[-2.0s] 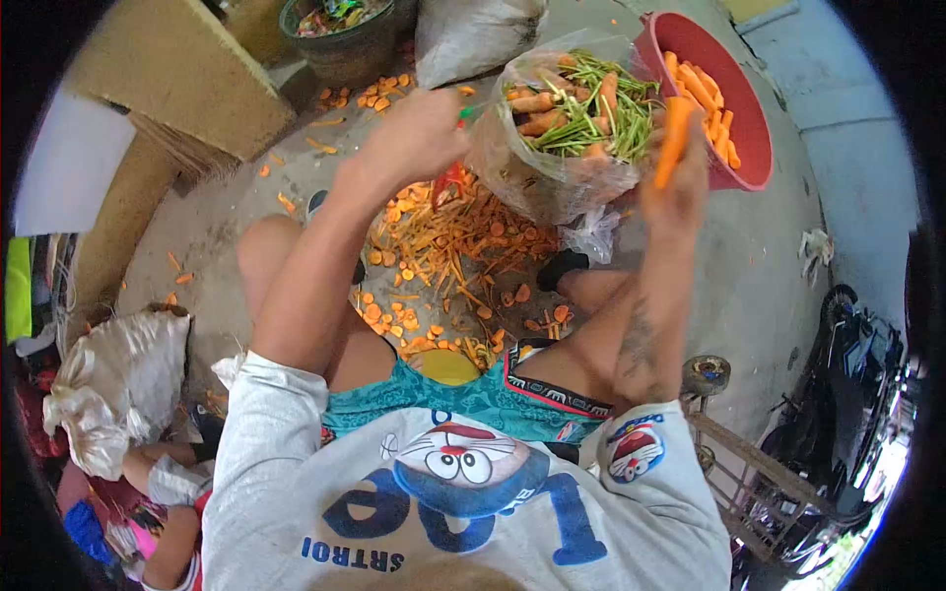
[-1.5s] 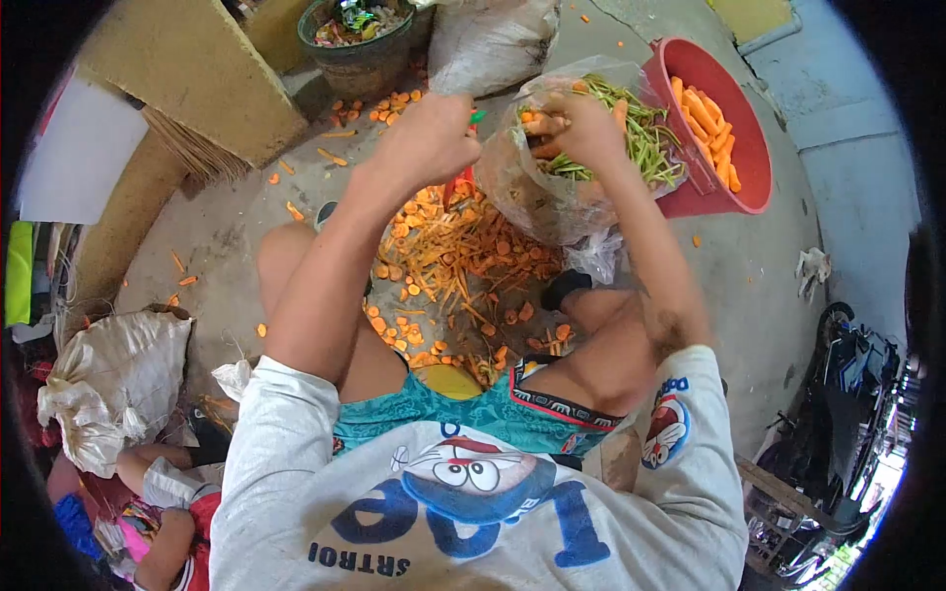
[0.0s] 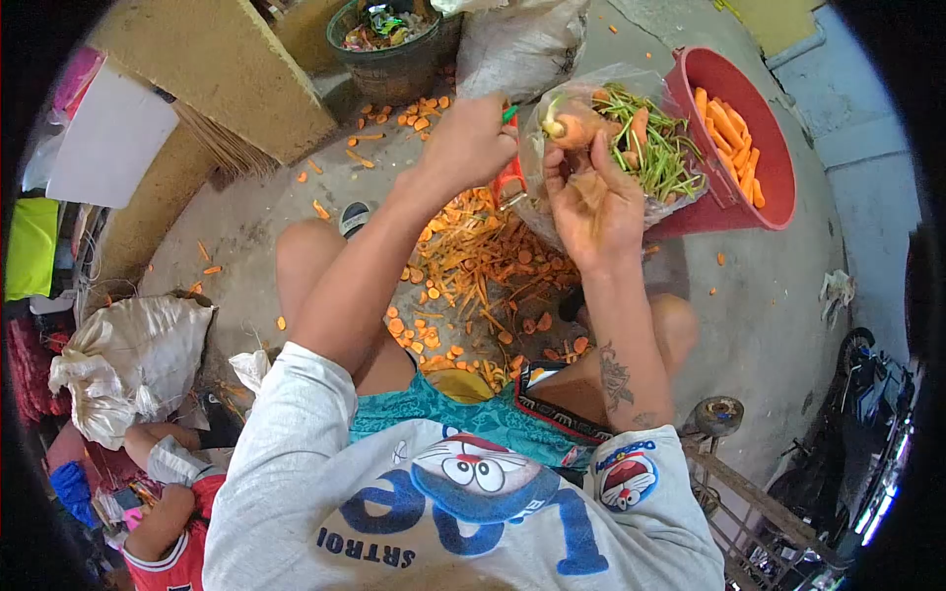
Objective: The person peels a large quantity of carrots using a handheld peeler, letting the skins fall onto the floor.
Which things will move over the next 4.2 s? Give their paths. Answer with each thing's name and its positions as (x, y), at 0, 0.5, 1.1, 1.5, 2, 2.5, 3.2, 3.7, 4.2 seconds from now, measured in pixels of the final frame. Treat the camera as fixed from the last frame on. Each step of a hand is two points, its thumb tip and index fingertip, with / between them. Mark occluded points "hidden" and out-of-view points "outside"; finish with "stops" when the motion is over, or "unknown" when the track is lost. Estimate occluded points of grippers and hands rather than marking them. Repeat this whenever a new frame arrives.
orange-red peeler: (510, 177) (504, 175) (480, 210) (509, 118) (496, 90) (549, 157) (541, 146) (542, 139) (495, 92)
green-handled knife: (511, 112) (504, 110) (507, 145) (442, 85) (429, 68) (481, 112) (475, 110) (469, 105) (423, 75)
straight carrot: (576, 129) (583, 156) (575, 153) (579, 180) (576, 189) (586, 186) (589, 190) (592, 204) (580, 189)
left hand: (506, 126)/(497, 115) (505, 124)/(494, 115) (501, 159)/(496, 144) (509, 98)/(499, 91) (494, 79)/(487, 75) (531, 108)/(517, 95) (548, 126)/(529, 109) (542, 121)/(525, 99) (484, 79)/(472, 69)
right hand: (605, 136)/(587, 119) (608, 142)/(586, 127) (573, 170)/(574, 170) (593, 157)/(571, 143) (596, 165)/(563, 144) (600, 160)/(564, 141) (601, 155)/(564, 138) (607, 164)/(580, 151) (595, 162)/(563, 159)

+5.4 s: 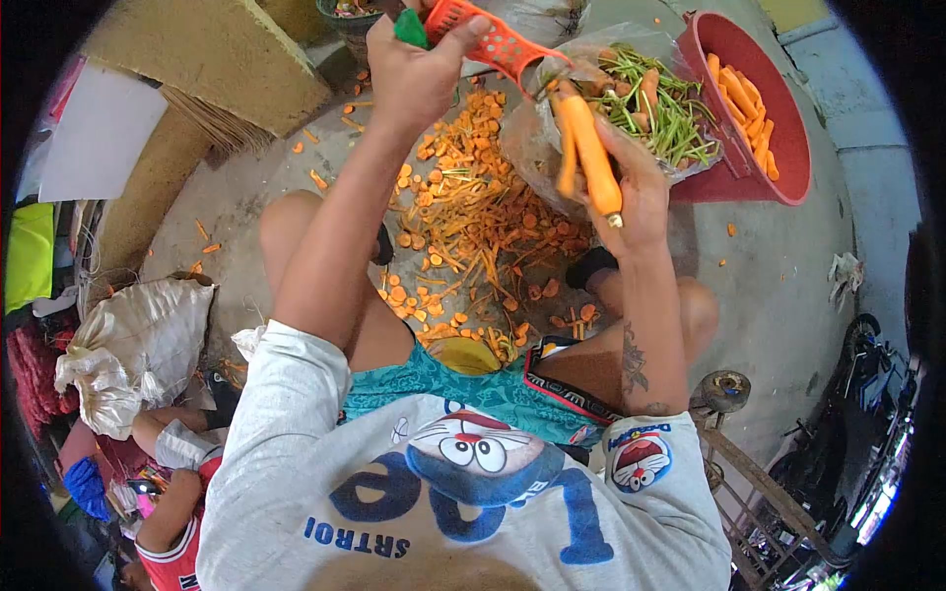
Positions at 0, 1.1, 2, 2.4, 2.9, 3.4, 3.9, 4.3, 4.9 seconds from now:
orange-red peeler: (492, 43) (506, 157) (528, 49) (472, 49) (502, 56) hidden hidden hidden (510, 154)
green-handled knife: (408, 25) (510, 82) outside (428, 11) (471, 20) (549, 87) (571, 86) (572, 98) (550, 95)
straight carrot: (590, 154) (623, 112) hidden hidden hidden hidden hidden hidden hidden
curved carrot: hidden hidden hidden (655, 83) (737, 83) (639, 113) (616, 106) (607, 109) (598, 122)
left hand: (496, 31)/(483, 20) (510, 103)/(498, 87) (536, 32)/(510, 14) (470, 28)/(453, 17) (500, 33)/(486, 18) (515, 99)/(518, 78) (538, 93)/(534, 72) (543, 101)/(538, 77) (536, 105)/(530, 93)
right hand: (610, 133)/(575, 121) (665, 118)/(650, 94) (810, 114)/(791, 90) (659, 85)/(672, 84) (746, 85)/(719, 54) (660, 119)/(648, 106) (642, 120)/(629, 106) (639, 116)/(619, 104) (597, 122)/(600, 106)

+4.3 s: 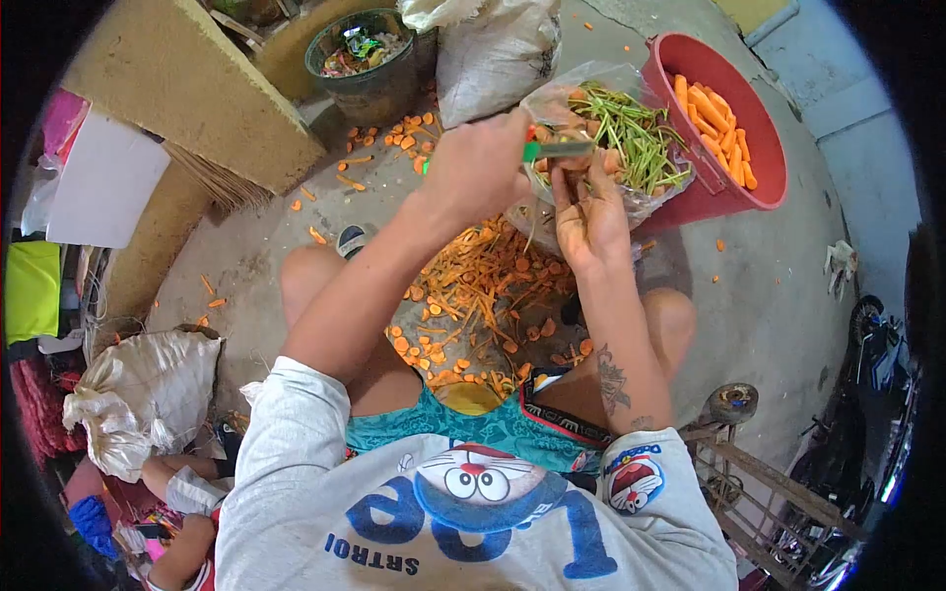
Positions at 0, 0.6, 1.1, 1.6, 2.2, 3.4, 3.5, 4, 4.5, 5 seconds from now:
orange-red peeler: hidden (487, 207) (538, 161) (508, 117) (555, 170) (504, 114) (481, 96) (553, 176) (479, 90) (503, 111)
green-handled knife: (538, 149) (517, 150) (476, 117) (442, 86) (481, 135) (425, 89) (408, 83) (482, 142) (405, 74) (435, 93)
curved carrot: (572, 154) (560, 170) (575, 178) (574, 199) (591, 184) (582, 192) (586, 182) (588, 181) (575, 187) (577, 186)
left hand: (512, 155)/(507, 133) (506, 161)/(501, 149) (538, 136)/(526, 119) (517, 114)/(502, 99) (535, 122)/(518, 107) (507, 108)/(493, 93) (477, 80)/(462, 79) (540, 144)/(529, 123) (476, 78)/(464, 71) (492, 92)/(477, 84)
right hand: (600, 156)/(583, 148) (558, 171)/(562, 154) (589, 164)/(584, 135) (592, 181)/(579, 143) (604, 163)/(581, 143) (608, 170)/(578, 153) (608, 166)/(573, 150) (609, 165)/(579, 143) (594, 175)/(561, 155) (600, 175)/(570, 153)

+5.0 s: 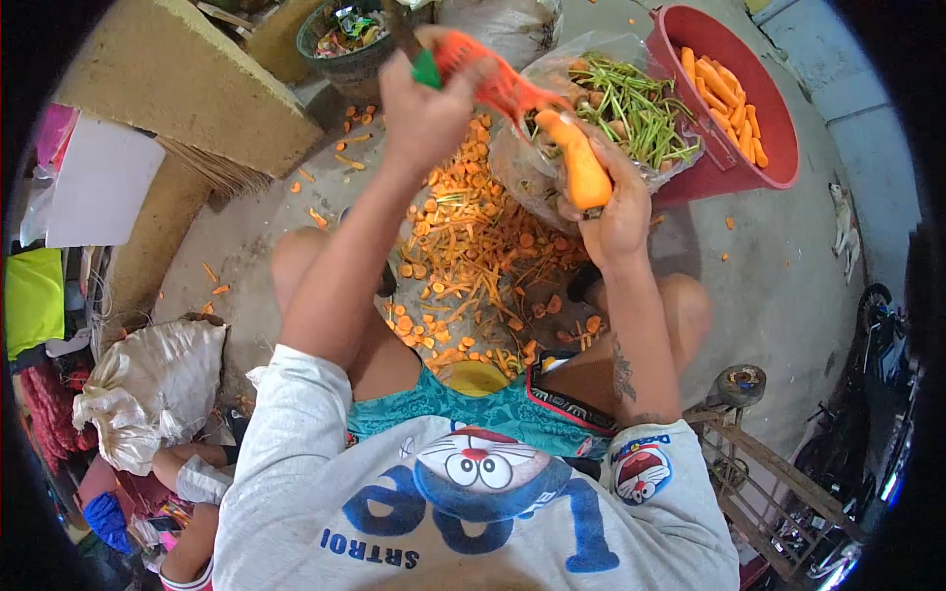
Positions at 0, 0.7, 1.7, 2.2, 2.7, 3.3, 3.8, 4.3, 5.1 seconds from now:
orange-red peeler: (497, 80) (513, 91) (518, 112) (488, 72) (453, 50) (536, 117) (526, 152) (516, 188) (460, 194)
green-handled knife: (421, 64) (434, 65) (447, 84) (405, 55) (371, 48) (547, 133) (553, 140) (526, 121) (482, 120)
curved carrot: (579, 158) (578, 169) (576, 164) (584, 164) (553, 159) (594, 151) (586, 148) (602, 143) (769, 117)
left hand: (483, 60)/(467, 52) (507, 69)/(490, 55) (498, 71)/(485, 58) (480, 53)/(464, 43) (431, 29)/(420, 27) (520, 149)/(515, 124) (520, 149)/(513, 126) (518, 134)/(512, 119) (463, 142)/(454, 132)
right hand: (604, 146)/(571, 123) (601, 143)/(564, 123) (599, 146)/(564, 126) (609, 148)/(566, 127) (565, 150)/(548, 123) (613, 140)/(569, 153) (612, 142)/(569, 153) (632, 139)/(596, 159) (780, 130)/(761, 105)

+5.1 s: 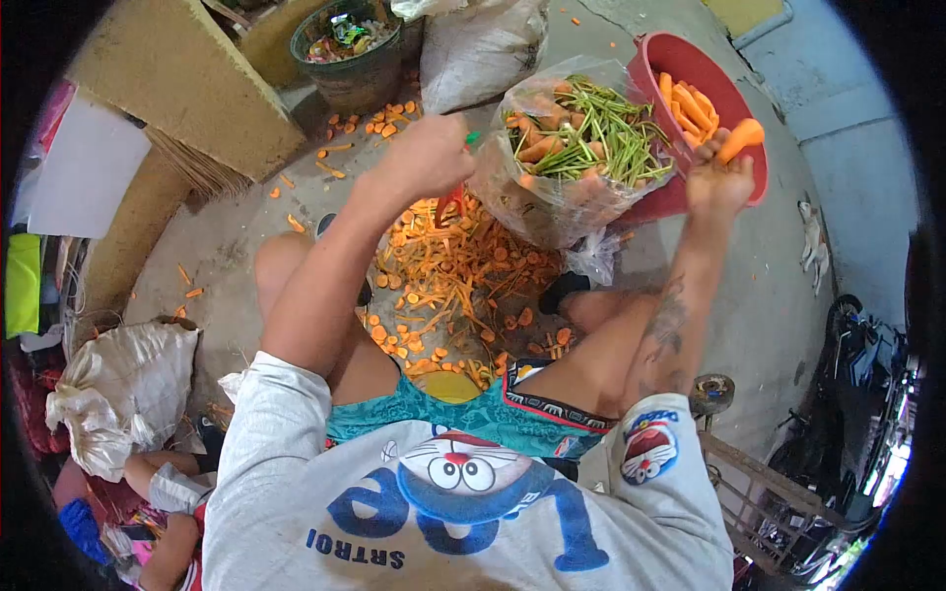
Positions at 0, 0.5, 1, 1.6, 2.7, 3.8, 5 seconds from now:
orange-red peeler: (449, 204) (436, 198) (434, 185) hidden hidden (497, 122) (464, 85)
green-handled knife: (475, 136) (464, 128) (451, 122) (492, 137) (510, 150) (433, 83) (393, 68)
thick tapered carrot: hidden hidden hidden (616, 133) (569, 176) (569, 181) (562, 188)
left hand: (456, 155)/(447, 146) (442, 149)/(434, 137) (438, 138)/(433, 129) (475, 150)/(480, 126) (489, 165)/(486, 146) (502, 104)/(490, 99) (458, 70)/(450, 65)
right hand: (749, 152)/(732, 129) (564, 233)/(568, 222) (592, 196)/(580, 179) (611, 134)/(605, 126) (589, 155)/(556, 149) (591, 160)/(564, 146) (587, 177)/(545, 167)

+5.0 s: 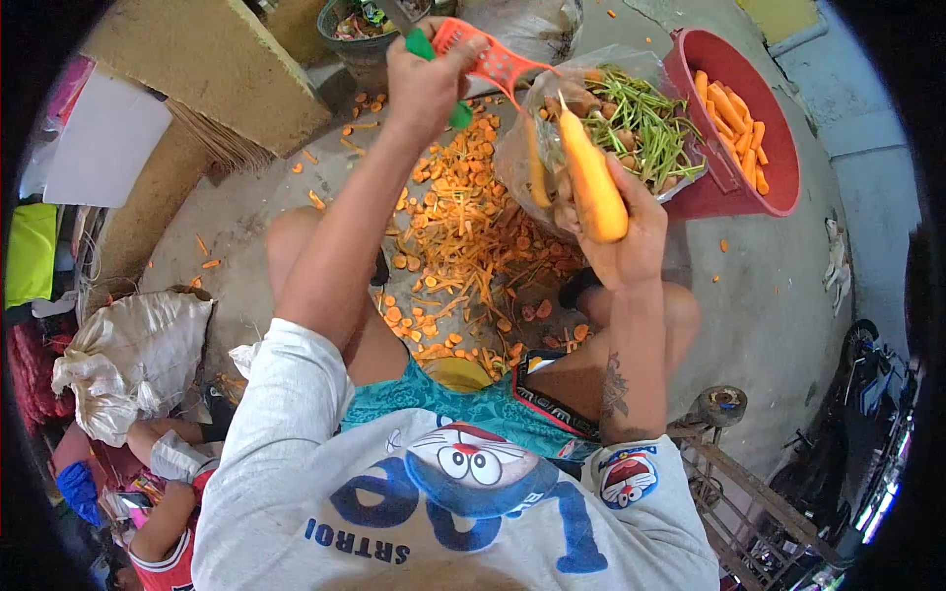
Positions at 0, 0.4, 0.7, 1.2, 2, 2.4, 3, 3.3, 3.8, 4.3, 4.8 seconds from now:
orange-red peeler: (491, 61) (523, 91) (498, 66) (506, 76) (517, 85) (523, 93) (545, 113) (582, 176) (521, 87) (483, 58) (505, 101)
green-handled knife: (415, 40) (450, 62) (424, 42) (430, 54) (443, 63) (449, 64) (471, 75) (513, 136) (443, 56) (404, 40) (472, 72)
thick tapered carrot: (591, 176) (599, 173) (592, 186) (596, 175) (601, 175) (599, 179) (609, 193) (611, 177) (599, 191) (597, 182) (598, 175)
left hand: (485, 45)/(476, 40) (522, 76)/(509, 68) (498, 47)/(482, 39) (498, 58)/(484, 54) (508, 62)/(494, 57) (521, 72)/(505, 61) (550, 95)/(533, 77) (566, 119)/(556, 101) (522, 69)/(505, 58) (482, 46)/(467, 42) (505, 75)/(489, 66)
right hand: (619, 166)/(574, 152) (626, 159)/(583, 146) (616, 168)/(571, 147) (623, 160)/(575, 147) (623, 163)/(580, 151) (630, 173)/(582, 142) (632, 177)/(587, 147) (638, 162)/(604, 140) (622, 163)/(587, 140) (627, 169)/(583, 144) (627, 169)/(586, 152)

